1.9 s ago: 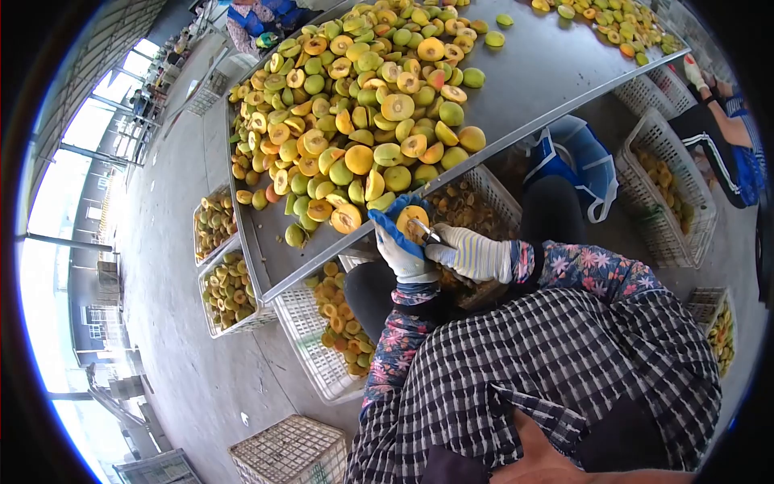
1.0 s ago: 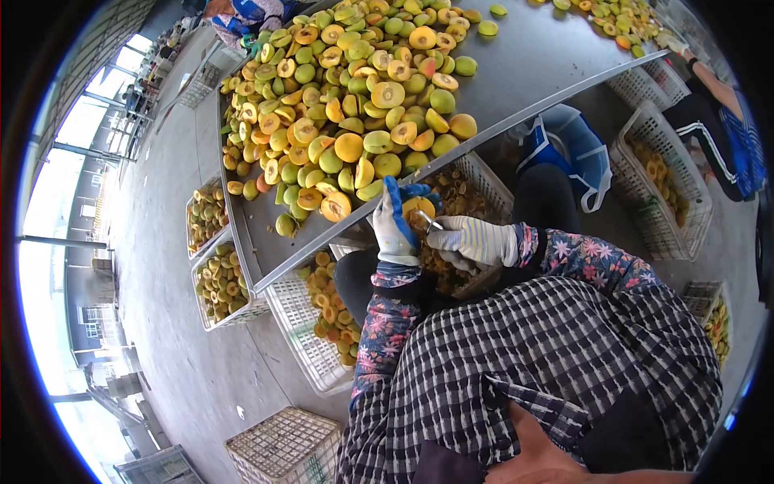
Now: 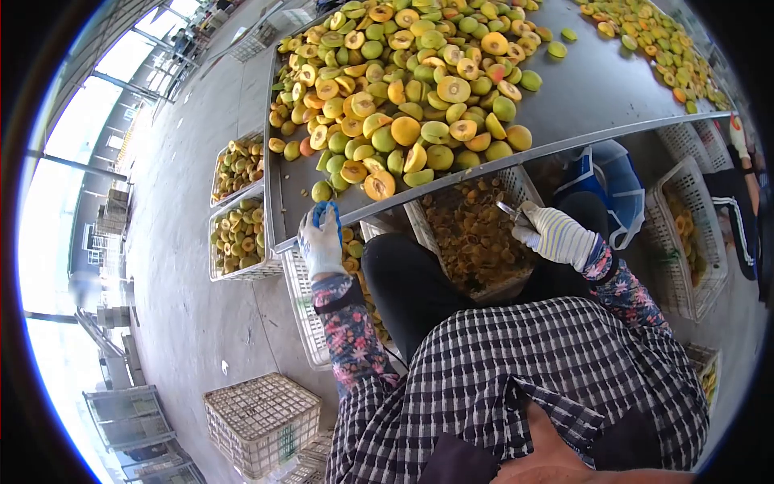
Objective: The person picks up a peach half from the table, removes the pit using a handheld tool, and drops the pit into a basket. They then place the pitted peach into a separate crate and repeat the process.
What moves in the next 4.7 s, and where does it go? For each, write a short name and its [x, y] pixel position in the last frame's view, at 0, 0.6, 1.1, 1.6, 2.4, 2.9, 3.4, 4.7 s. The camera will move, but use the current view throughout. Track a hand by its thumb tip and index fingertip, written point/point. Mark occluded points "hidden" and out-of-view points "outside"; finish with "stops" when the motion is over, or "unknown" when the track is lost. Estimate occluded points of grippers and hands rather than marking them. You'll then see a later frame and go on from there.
metal pitting tool: [509, 212] [492, 221] [465, 197] [467, 211] [473, 225] [473, 230] [473, 221] [506, 209]
orange peach half: [380, 184] [385, 170] [426, 192] [453, 202] [464, 207] [468, 213] [467, 205] hidden
left hand: [332, 205]/[327, 203] [389, 165]/[377, 156] [386, 178]/[411, 159] [440, 186]/[449, 180] [438, 179]/[462, 184] [443, 178]/[467, 192] [434, 174]/[461, 184] [433, 158]/[408, 147]
right hand: [517, 233]/[523, 219] [500, 243]/[506, 228] [476, 224]/[479, 206] [479, 230]/[482, 210] [477, 239]/[475, 225] [476, 242]/[477, 230] [470, 239]/[467, 232] [520, 226]/[513, 200]

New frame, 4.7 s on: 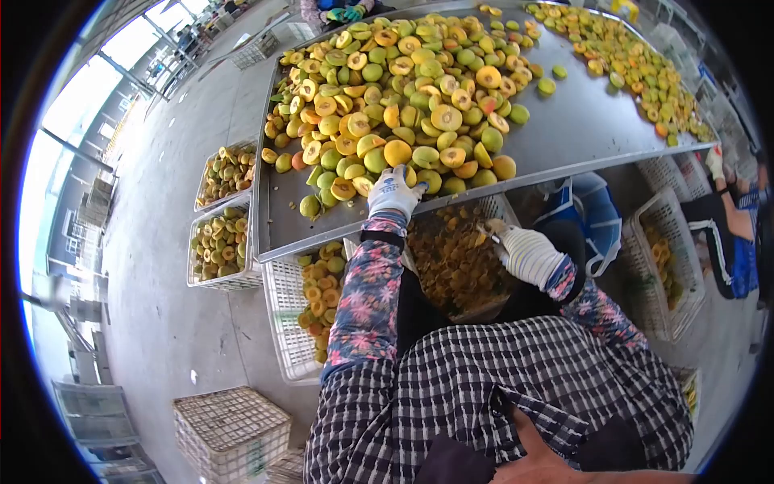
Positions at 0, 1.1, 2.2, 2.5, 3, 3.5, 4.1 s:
metal pitting tool: [489, 234] [470, 203] [468, 246] [465, 251] [479, 245] [485, 244] [485, 226]
yellow peach half: [408, 177] [444, 221] [456, 227] [462, 234] [412, 228] hidden hidden
left hand: [422, 182]/[399, 169] [415, 199]/[434, 193] [434, 203]/[454, 208] [446, 205]/[464, 214] [383, 201]/[401, 199] [414, 183]/[383, 192] [384, 178]/[399, 162]
right hand: [501, 249]/[496, 225] [473, 228]/[474, 211] [468, 259]/[464, 245] [464, 264]/[459, 253] [491, 258]/[489, 264] [497, 262]/[495, 236] [491, 250]/[492, 233]

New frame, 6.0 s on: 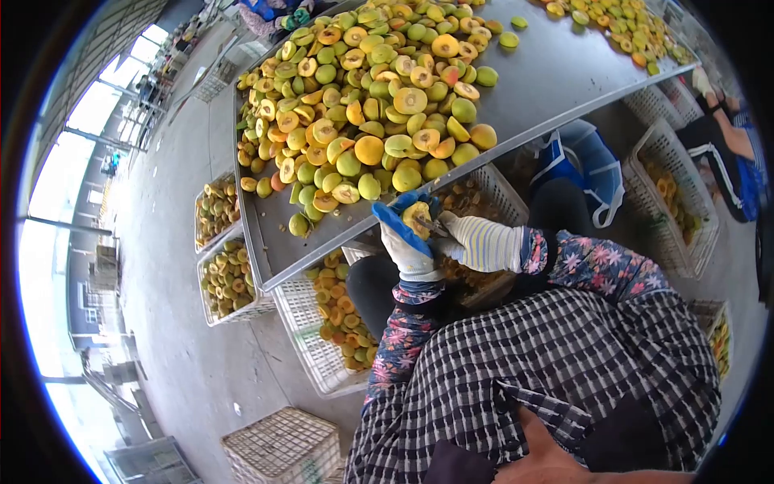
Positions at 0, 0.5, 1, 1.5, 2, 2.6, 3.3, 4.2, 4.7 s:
metal pitting tool: [434, 227] [437, 231] [437, 235] [442, 231] [438, 228] [472, 217] [475, 210] [426, 217] [437, 201]
green peach half: [369, 186] [369, 186] [369, 186] [369, 186] [369, 186] [369, 186] [367, 179] [411, 210] [412, 209]
left hand: [375, 211]/[409, 196] [385, 203]/[418, 194] [409, 199]/[429, 206] [404, 193]/[426, 201] [401, 189]/[427, 194] [307, 246]/[310, 244] [377, 180]/[361, 168] [399, 199]/[404, 184] [394, 206]/[404, 182]
right hand: [444, 248]/[440, 238] [444, 246]/[438, 235] [448, 256]/[440, 247] [449, 247]/[447, 240] [446, 232]/[456, 254] [481, 235]/[480, 216] [490, 227]/[480, 196] [437, 236]/[442, 216] [449, 218]/[449, 206]

